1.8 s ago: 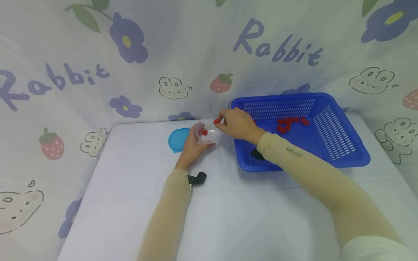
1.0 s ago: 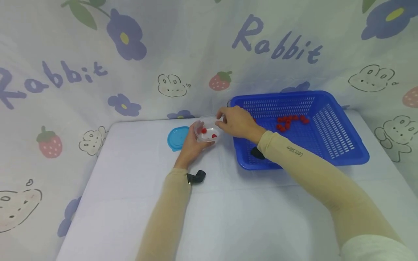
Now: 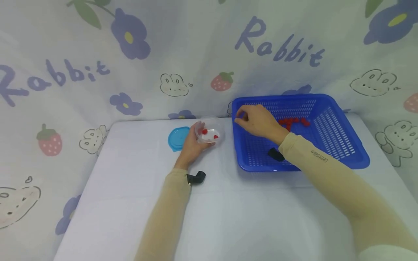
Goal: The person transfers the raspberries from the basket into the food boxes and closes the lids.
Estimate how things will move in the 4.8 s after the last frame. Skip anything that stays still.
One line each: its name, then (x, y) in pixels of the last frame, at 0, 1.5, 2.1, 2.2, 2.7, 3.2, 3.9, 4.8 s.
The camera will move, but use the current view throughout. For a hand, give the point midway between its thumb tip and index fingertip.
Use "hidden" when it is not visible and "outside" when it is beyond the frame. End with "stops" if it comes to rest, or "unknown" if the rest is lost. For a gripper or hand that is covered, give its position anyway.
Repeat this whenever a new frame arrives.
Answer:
right hand: (229, 119) (264, 114) (270, 118) (271, 119) (273, 125) (273, 130) stops

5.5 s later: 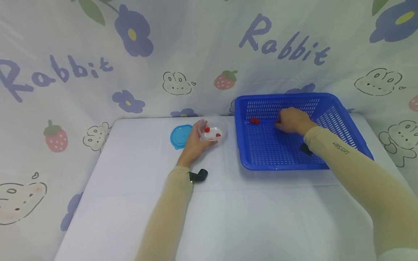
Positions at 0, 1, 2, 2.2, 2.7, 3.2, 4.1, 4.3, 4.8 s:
red raspberry: (277, 125) (264, 120) (251, 112) (249, 110) (241, 111) (232, 112) (223, 114) stops
right hand: (274, 127) (258, 122) (244, 115) (242, 113) (234, 113) (224, 115) (216, 116) stops

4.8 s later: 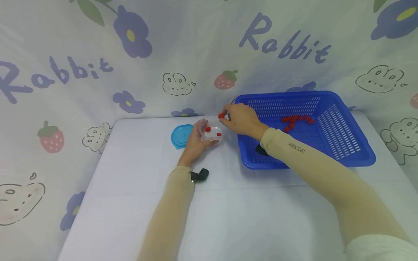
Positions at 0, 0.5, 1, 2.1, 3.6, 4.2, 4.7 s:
red raspberry: (221, 116) (221, 118) (213, 127) stops
right hand: (215, 118) (215, 119) (215, 120) (237, 113) (250, 118) (251, 121) (252, 121)

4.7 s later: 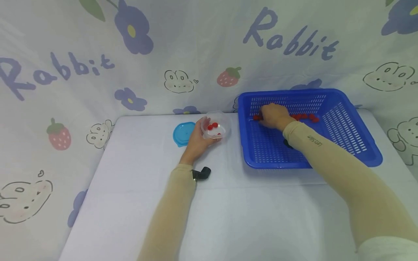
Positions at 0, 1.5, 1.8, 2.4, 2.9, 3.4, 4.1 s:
red raspberry: (260, 118) (260, 118) (258, 117) (254, 109) (250, 109) (246, 109) (221, 113)
right hand: (255, 120) (258, 121) (256, 119) (247, 112) (242, 112) (237, 111) (213, 114)

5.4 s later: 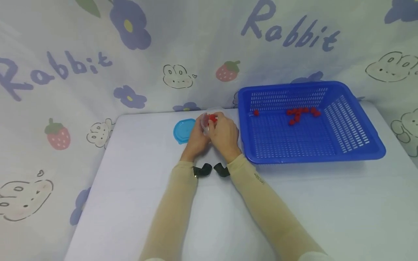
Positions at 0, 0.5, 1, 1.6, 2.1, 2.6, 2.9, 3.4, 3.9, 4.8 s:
red raspberry: (212, 117) (216, 118) (217, 120) (220, 121) stops
right hand: (204, 117) (208, 118) (209, 116) (203, 115) (192, 120) (193, 117) (202, 111) (219, 108) (240, 102) (275, 85)

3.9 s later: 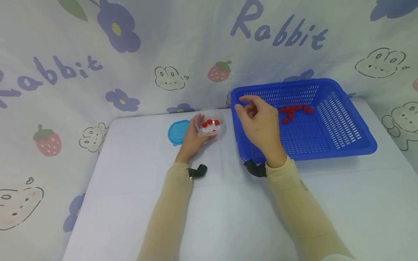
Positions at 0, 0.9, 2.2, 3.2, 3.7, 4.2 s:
right hand: (231, 102) (266, 84) (274, 111) (280, 123) (279, 123) (279, 114)

